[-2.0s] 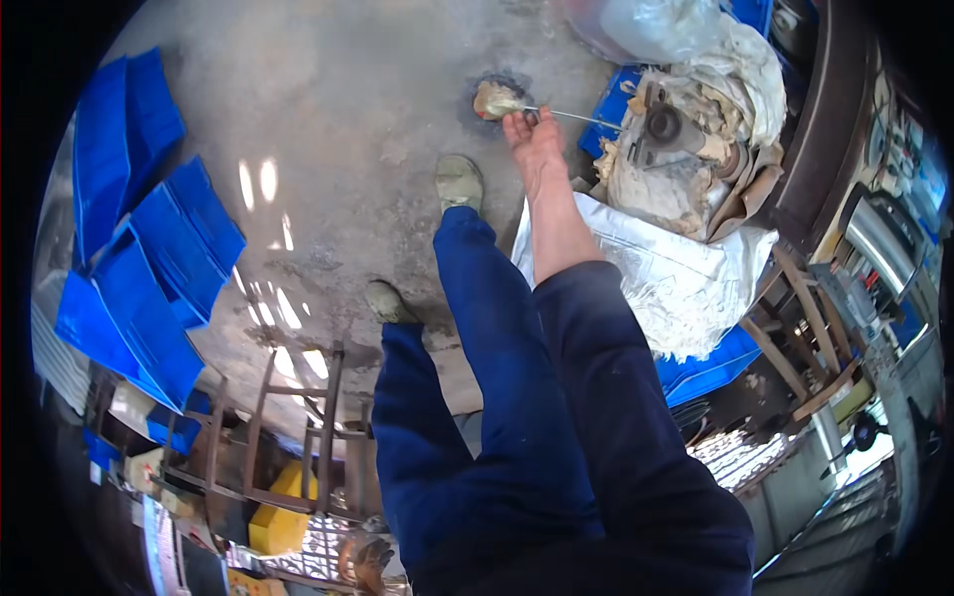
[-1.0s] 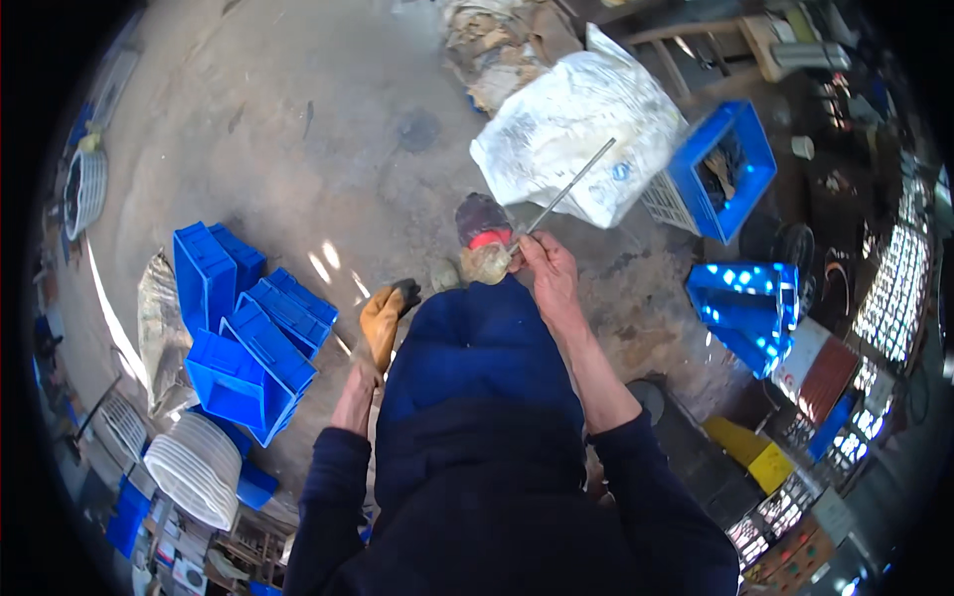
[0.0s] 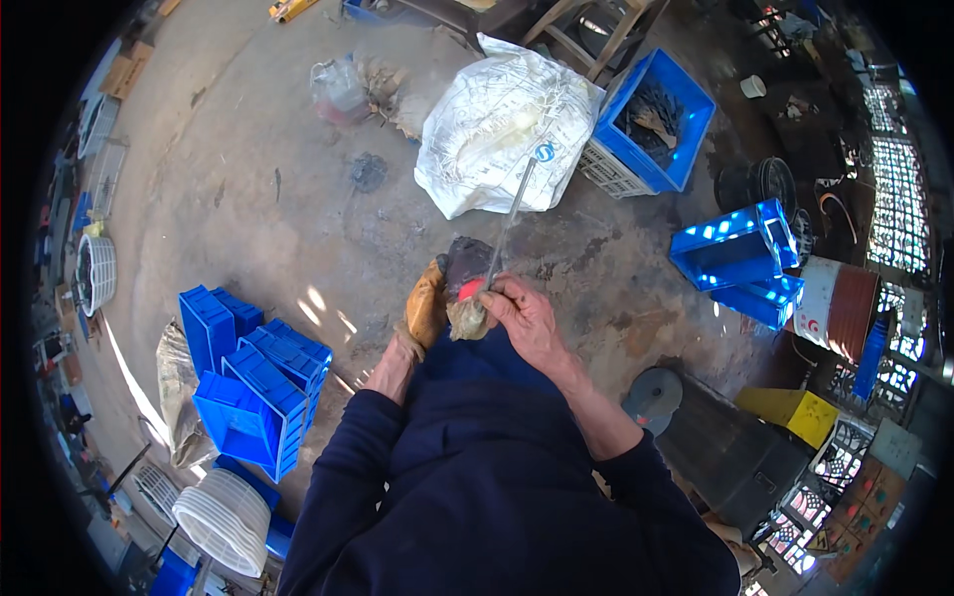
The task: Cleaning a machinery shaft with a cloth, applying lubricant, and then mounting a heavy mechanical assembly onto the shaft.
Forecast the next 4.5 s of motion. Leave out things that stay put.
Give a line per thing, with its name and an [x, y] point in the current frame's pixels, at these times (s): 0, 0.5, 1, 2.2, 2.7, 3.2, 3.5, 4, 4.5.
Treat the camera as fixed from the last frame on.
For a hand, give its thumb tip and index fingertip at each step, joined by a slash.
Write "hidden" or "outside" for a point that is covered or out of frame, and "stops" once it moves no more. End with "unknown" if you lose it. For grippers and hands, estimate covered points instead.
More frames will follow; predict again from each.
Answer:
red oil can body with dark cloth sleeve: [470, 270] [454, 260] [505, 233] [767, 180] [796, 144] [810, 133] [823, 125] [839, 115] [852, 108]
metal pump head with long spout: [499, 250] [468, 263] [582, 238] [771, 141] [797, 104] [808, 106] [827, 127] [846, 131] [861, 114]
yellowish oily rag: [468, 317] [439, 313] [513, 271] [761, 157] [789, 116] [806, 117] [824, 131] [843, 131] [856, 114]
left hand: [441, 263]/[462, 257] [409, 255]/[452, 245] [455, 259]/[440, 228] [757, 136]/[756, 136] [796, 100]/[793, 99] [807, 105]/[802, 102] [823, 127]/[819, 126] [843, 129]/[843, 127] [834, 82]/[832, 82]
right hand: [483, 297]/[482, 299] [451, 310]/[456, 306] [573, 246]/[562, 250] [775, 194]/[775, 182] [809, 154]/[784, 141] [818, 141]/[827, 136] [820, 135]/[834, 130] [835, 128]/[847, 130] [851, 109]/[859, 112]

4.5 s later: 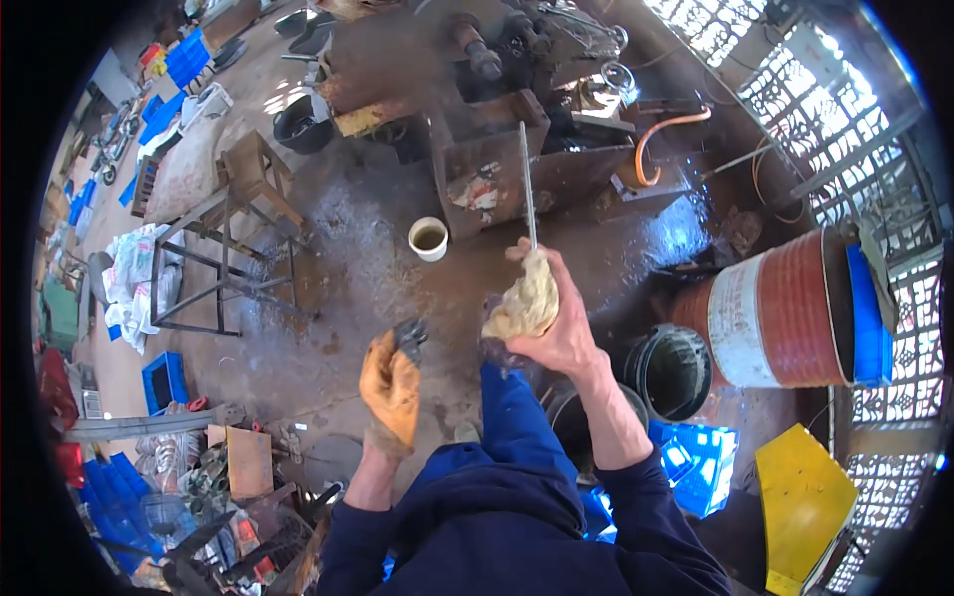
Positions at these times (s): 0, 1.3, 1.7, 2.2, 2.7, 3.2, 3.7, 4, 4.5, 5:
red oil can body with dark cloth sleeve: [499, 340] [507, 142] [512, 143] [511, 137] [513, 135] [524, 130] [541, 101] [557, 73] [560, 75] [550, 100]
metal pump head with long spout: [532, 231] [492, 62] [497, 65] [492, 59] [498, 56] [501, 54] [500, 31] [500, 19] [500, 21] [511, 33]
yellowish oily rag: [526, 301] [500, 88] [506, 91] [503, 81] [508, 80] [517, 74] [520, 41] [525, 14] [524, 20] [534, 40]
left hand: [403, 354]/[403, 334] [333, 354]/[343, 362] [343, 354]/[353, 361] [347, 357]/[357, 364] [352, 358]/[362, 364] [356, 350]/[366, 357] [360, 349]/[371, 357] [359, 347]/[369, 354] [361, 355]/[371, 362] [363, 354]/[374, 360]
right hand: [504, 339]/[524, 247] [491, 100]/[496, 79] [496, 105]/[499, 83] [495, 92]/[500, 75] [497, 89]/[503, 73] [506, 87]/[510, 69] [511, 53]/[509, 45] [519, 27]/[517, 29] [518, 29]/[517, 31] [523, 51]/[523, 49]

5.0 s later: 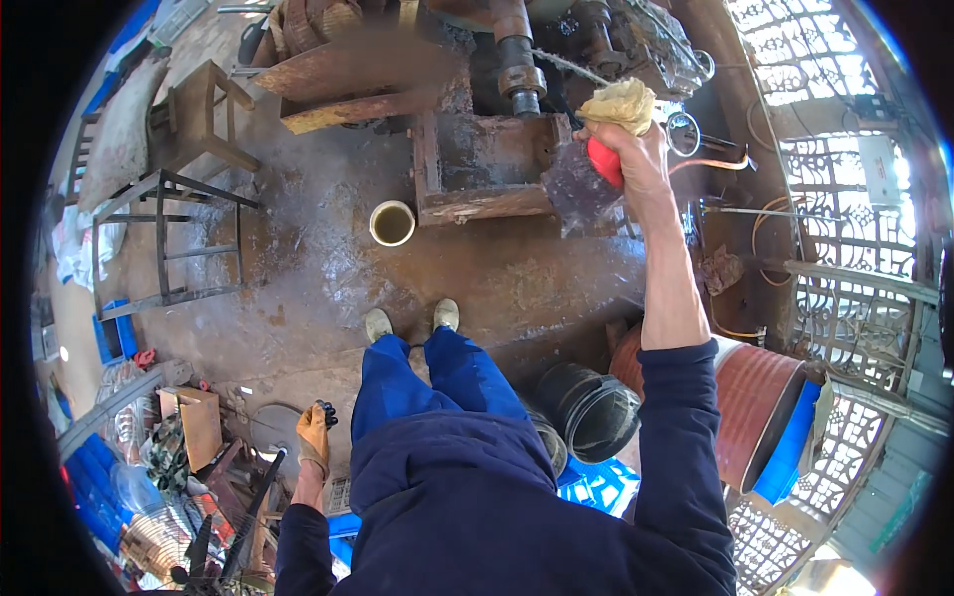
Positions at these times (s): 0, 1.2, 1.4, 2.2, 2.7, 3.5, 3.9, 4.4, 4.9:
red oil can body with dark cloth sleeve: [592, 176] [545, 189] [534, 192] [476, 302] [442, 368] [501, 429] [521, 449] stops
metal pump head with long spout: [587, 76] [571, 96] [566, 100] [548, 262] [509, 390] [544, 535] [561, 507] [508, 439] [481, 399]
yellowish oily rag: [619, 107] [582, 141] [571, 142] [519, 315] [488, 441] [512, 540] [527, 515] [479, 454] [460, 428]
left hand: [316, 403]/[326, 404] [317, 388]/[327, 391] [307, 386]/[317, 389] [285, 345]/[293, 354] [480, 379]/[485, 376] [538, 525]/[547, 528] [556, 509]/[560, 507] [505, 445]/[508, 436] [481, 401]/[484, 397]
right hand: [593, 125]/[593, 107] [556, 154]/[565, 130] [547, 157]/[558, 132] [489, 323]/[532, 295] [479, 440]/[512, 431] [501, 544]/[531, 553] [429, 556]/[433, 556] [467, 522]/[473, 518] [504, 443]/[498, 448]

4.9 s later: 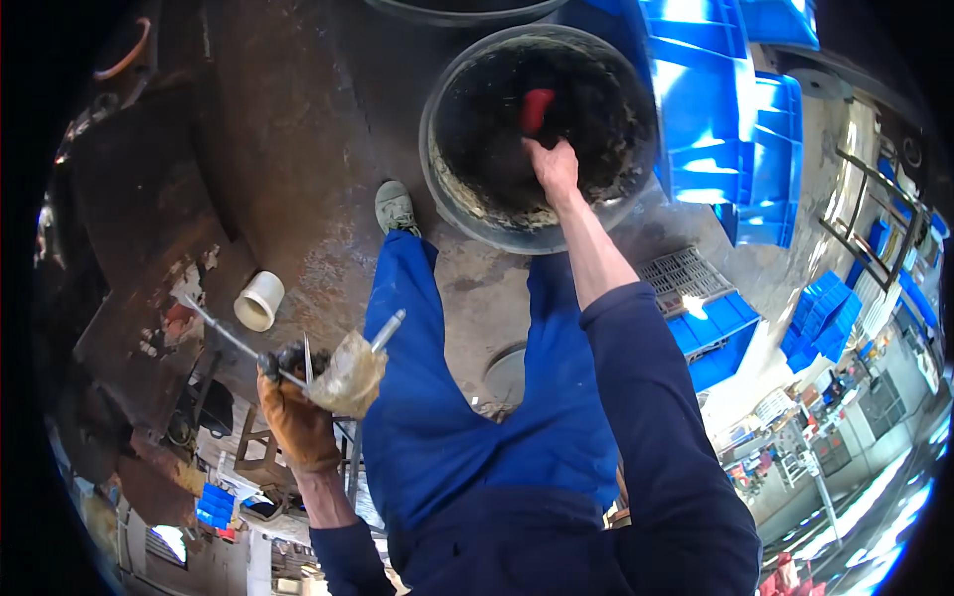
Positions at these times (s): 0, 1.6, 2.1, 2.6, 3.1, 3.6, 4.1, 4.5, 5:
red oil can body with dark cloth sleeve: [537, 104] outside hidden hidden hidden hidden hidden hidden hidden
metal pump head with long spout: [276, 368] [222, 444] [177, 465] [180, 494] [188, 497] [197, 491] [190, 494] stops
yellowish oily rag: [350, 375] [274, 450] [190, 455] [166, 476] [170, 484] [176, 476] [169, 480] [169, 475] [166, 472]
left hand: [279, 369]/[283, 346] [221, 446]/[224, 428] [184, 470]/[171, 456] [179, 492]/[170, 481] [183, 497]/[181, 484] [201, 498]/[191, 479] [193, 499]/[184, 484] stops
right hand: [533, 139]/[554, 140] outside/[257, 16] unknown

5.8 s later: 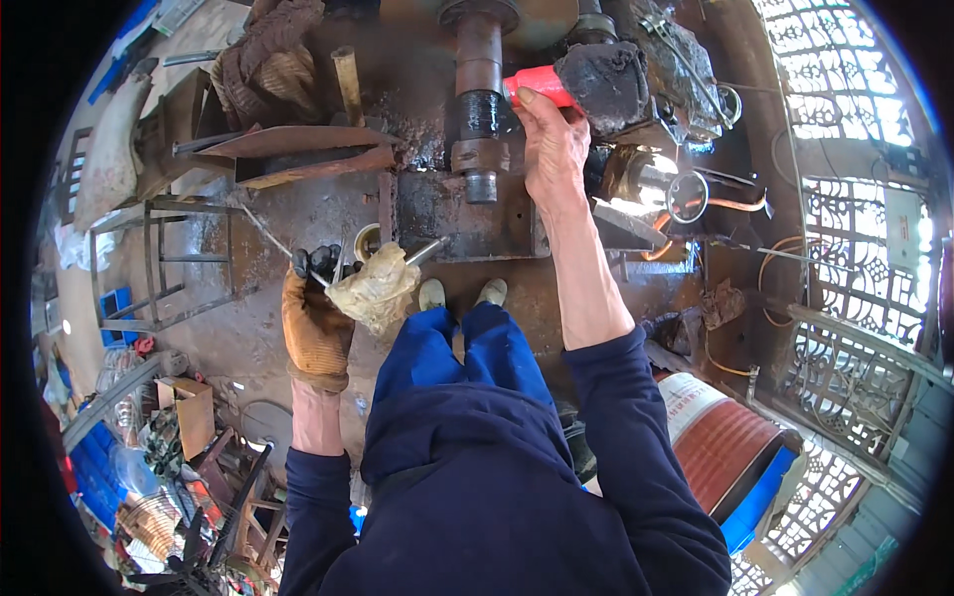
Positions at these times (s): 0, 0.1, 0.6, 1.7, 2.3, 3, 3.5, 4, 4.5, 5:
red oil can body with dark cloth sleeve: [578, 85] [572, 81] [585, 172] [540, 293] [427, 431] [356, 469] [316, 498] [355, 514] [348, 490] [371, 520]
metal pump head with long spout: [310, 268] [311, 263] [304, 273] [354, 404] [357, 535] [345, 519] [318, 547] [327, 548] [297, 506] [343, 549]
yellowish oily rag: [376, 288] [379, 282] [372, 285] [452, 408] [426, 537] [393, 522] [376, 529] [376, 529] hidden hidden
left hand: [301, 269]/[324, 253] [301, 265]/[325, 250] [302, 262]/[318, 247] [308, 404]/[330, 360] [372, 537]/[323, 483] [373, 512]/[332, 488] [331, 539]/[306, 511] [345, 551]/[327, 507] [293, 519]/[308, 491] [340, 558]/[338, 537]
right hand: [522, 95]/[539, 83] [510, 98]/[529, 83] [551, 183]/[541, 166] [525, 360]/[485, 301] [419, 500]/[374, 446] [368, 507]/[349, 478] [367, 516]/[296, 469] [413, 510]/[314, 492] [402, 473]/[339, 507] [404, 532]/[333, 466]

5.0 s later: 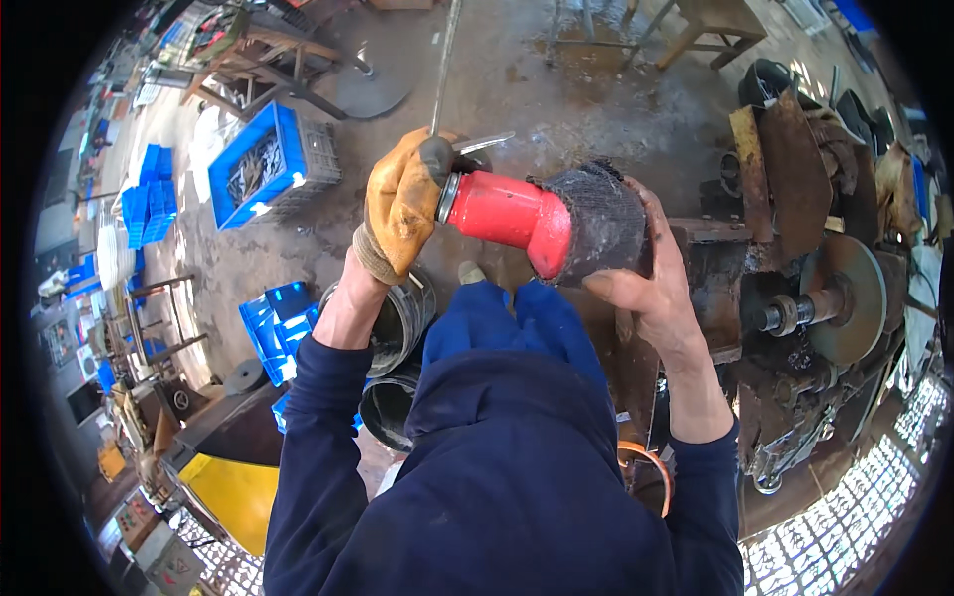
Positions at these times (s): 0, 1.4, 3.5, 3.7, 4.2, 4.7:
red oil can body with dark cloth sleeve: [552, 221] [328, 256] [206, 188] [203, 201] [199, 181] [254, 133]
metal pump head with long spout: [444, 156] [263, 243] [185, 215] [189, 229] [180, 187] [258, 115]
left hand: [436, 148]/[460, 151] [249, 255]/[272, 211] [182, 228]/[181, 219] [186, 241]/[184, 229] [168, 192]/[178, 176] [257, 120]/[265, 113]
right hand: [593, 283]/[614, 179] [373, 202]/[371, 248] [205, 174]/[219, 176] [197, 190]/[208, 186] [212, 161]/[210, 186] [248, 131]/[257, 116]

